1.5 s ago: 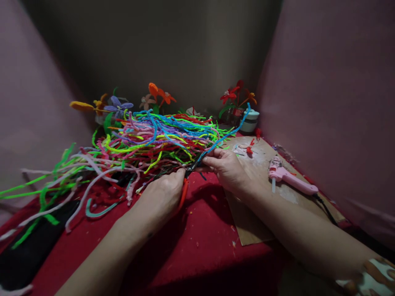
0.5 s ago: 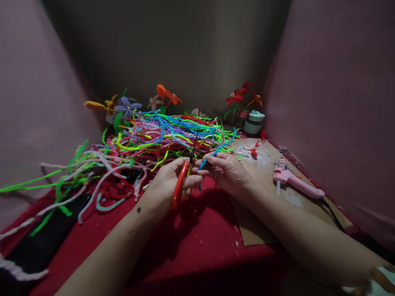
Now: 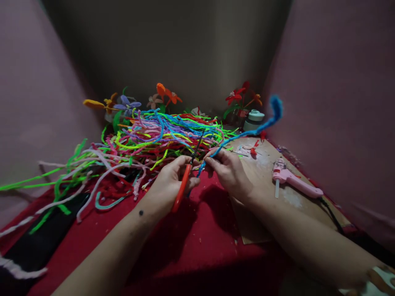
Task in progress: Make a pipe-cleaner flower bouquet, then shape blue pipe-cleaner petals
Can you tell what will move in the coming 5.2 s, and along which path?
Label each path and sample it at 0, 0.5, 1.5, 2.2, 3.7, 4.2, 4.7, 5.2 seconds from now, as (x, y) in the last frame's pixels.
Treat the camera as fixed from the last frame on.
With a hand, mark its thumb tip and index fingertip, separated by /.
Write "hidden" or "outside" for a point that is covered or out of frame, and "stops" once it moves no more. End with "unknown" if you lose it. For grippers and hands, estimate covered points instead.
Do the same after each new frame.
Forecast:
scissors with red and yellow handles: (192, 161) (182, 156) (186, 157) (185, 156) (186, 157) (193, 165) stops
blue pipe cleaner: (235, 138) (223, 147) (229, 145) (229, 141) (222, 147) (251, 138) (244, 141) (244, 141)
left hand: (206, 183)/(199, 167) (197, 170)/(194, 164) (197, 176)/(196, 164) (197, 178)/(192, 164) (202, 173)/(193, 158) (185, 179)/(191, 164) (184, 178)/(191, 167) (185, 177)/(189, 168)
right hand: (205, 159)/(206, 161) (200, 165)/(203, 165) (200, 169)/(203, 167) (198, 168)/(199, 170) (199, 169)/(200, 167) (210, 152)/(211, 154) (210, 153)/(212, 154) (209, 155)/(210, 155)

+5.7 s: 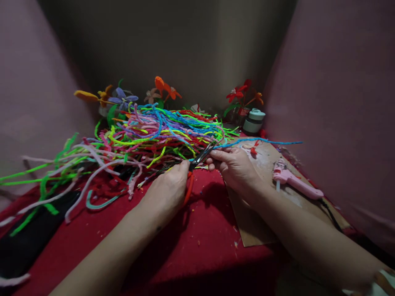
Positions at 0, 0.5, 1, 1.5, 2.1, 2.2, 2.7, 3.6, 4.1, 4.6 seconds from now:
scissors with red and yellow handles: (193, 165) (182, 152) (186, 153) (188, 161) (190, 165) (189, 165) (190, 166) (189, 158) (190, 159) (189, 162)
blue pipe cleaner: (246, 140) (234, 142) (228, 145) (250, 142) (242, 141) (241, 141) (240, 141) (227, 138) (229, 132) (226, 142)
left hand: (182, 178)/(190, 169) (197, 166)/(186, 151) (187, 170)/(185, 152) (178, 177)/(186, 159) (181, 175)/(187, 164) (181, 175)/(187, 166) (178, 177)/(186, 168) (207, 173)/(195, 159) (209, 177)/(198, 164) (197, 180)/(196, 166)
right hand: (209, 153)/(212, 154) (201, 164)/(203, 166) (203, 159)/(203, 161) (211, 149)/(211, 151) (212, 151)/(212, 153) (211, 153)/(212, 154) (211, 153)/(211, 155) (202, 165)/(204, 166) (203, 159)/(205, 164) (231, 132)/(231, 135)

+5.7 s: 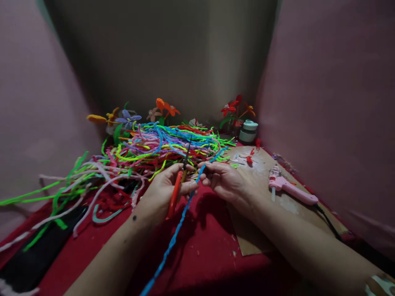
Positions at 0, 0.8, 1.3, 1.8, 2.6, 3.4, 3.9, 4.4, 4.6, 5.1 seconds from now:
scissors with red and yellow handles: (184, 168) (185, 171) (185, 170) (187, 172) (190, 176) (191, 177) (192, 178) (197, 182) (195, 181) (180, 165)
blue pipe cleaner: (187, 206) (175, 211) (174, 211) (202, 163) (209, 158) (210, 158) (211, 158) (213, 158) (213, 158) (196, 176)
left hand: (200, 184)/(195, 171) (197, 191)/(193, 173) (197, 187)/(193, 172) unknown
right hand: (206, 164)/(203, 165) (204, 170)/(202, 166) (202, 170)/(204, 167) (210, 157)/(211, 159) (211, 158)/(212, 158) (209, 160)/(211, 160) (210, 161)/(211, 161) (207, 160)/(210, 163) (206, 160)/(210, 162) (202, 170)/(204, 173)

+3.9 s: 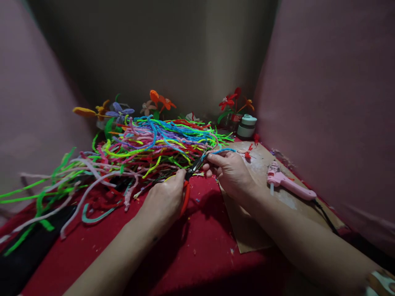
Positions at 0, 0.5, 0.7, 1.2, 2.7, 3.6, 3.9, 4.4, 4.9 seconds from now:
scissors with red and yellow handles: (189, 174) (193, 178) (191, 179) (175, 161) (174, 164) (177, 162) (183, 168) (184, 174) (185, 174)
blue pipe cleaner: (209, 154) (210, 154) (210, 154) (193, 173) (180, 193) (192, 170) (197, 163) (203, 157) (202, 159)
left hand: (182, 184)/(185, 179) (194, 190)/(197, 183) (201, 192)/(200, 191) (195, 178)/(183, 164) (190, 183)/(186, 179) (183, 180)/(182, 162) (174, 185)/(182, 165) (174, 188)/(182, 175) (177, 186)/(184, 172)
right hand: (207, 156)/(209, 157) (204, 156)/(207, 159) (203, 156)/(208, 158) (199, 167)/(201, 170) (189, 176)/(196, 182) (195, 169)/(199, 171) (202, 158)/(207, 160) (205, 157)/(210, 156) (206, 161)/(211, 156)

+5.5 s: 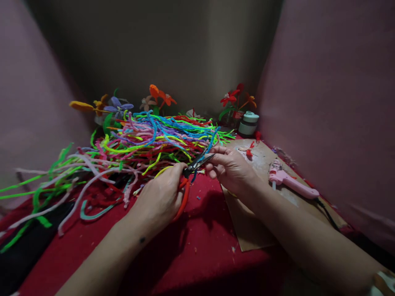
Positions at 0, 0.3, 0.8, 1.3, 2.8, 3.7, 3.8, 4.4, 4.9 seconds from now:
scissors with red and yellow handles: (188, 172) (188, 172) (189, 173) (190, 173) (181, 161) (182, 160) (184, 163) (182, 166) (172, 155)
blue pipe cleaner: (204, 156) (203, 156) (206, 156) (206, 156) (200, 169) (200, 167) (200, 168) (198, 167) (193, 172)
left hand: (180, 184)/(187, 171) (179, 183)/(187, 170) (184, 183)/(189, 172) (184, 183)/(191, 174) (192, 179)/(186, 159) (188, 178)/(184, 158) (182, 181)/(185, 159) (178, 183)/(185, 160) (173, 174)/(172, 149)
right hand: (206, 159)/(213, 154) (207, 159)/(212, 155) (207, 160)/(212, 156) (207, 161)/(212, 156) (195, 174)/(197, 168) (202, 164)/(203, 165) (200, 167)/(202, 168) (202, 162)/(200, 158) (196, 176)/(196, 176)

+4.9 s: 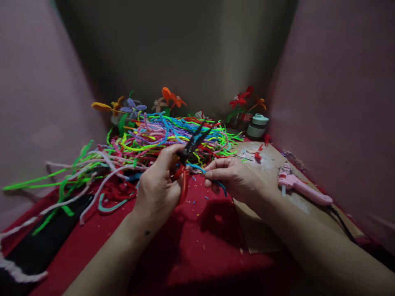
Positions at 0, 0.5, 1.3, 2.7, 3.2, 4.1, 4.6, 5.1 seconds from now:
scissors with red and yellow handles: (185, 155) (165, 155) (197, 166) (201, 168) (198, 166) (194, 163) (175, 152) (183, 154)
blue pipe cleaner: (204, 172) (245, 60) (227, 130) (234, 133) (231, 134) (222, 136) (194, 156) (198, 167)
left hand: (184, 172)/(184, 149) (184, 163)/(174, 146) (186, 181)/(197, 161) (195, 180)/(202, 167) (186, 176)/(192, 159) (186, 175)/(190, 161) (198, 169)/(187, 151) (202, 171)/(195, 164)
right hand: (207, 176)/(207, 176) (237, 152)/(234, 150) (221, 156)/(224, 153) (218, 162)/(219, 161) (218, 166)/(217, 163) (216, 168)/(217, 163) (201, 189)/(197, 186) (196, 186)/(204, 195)

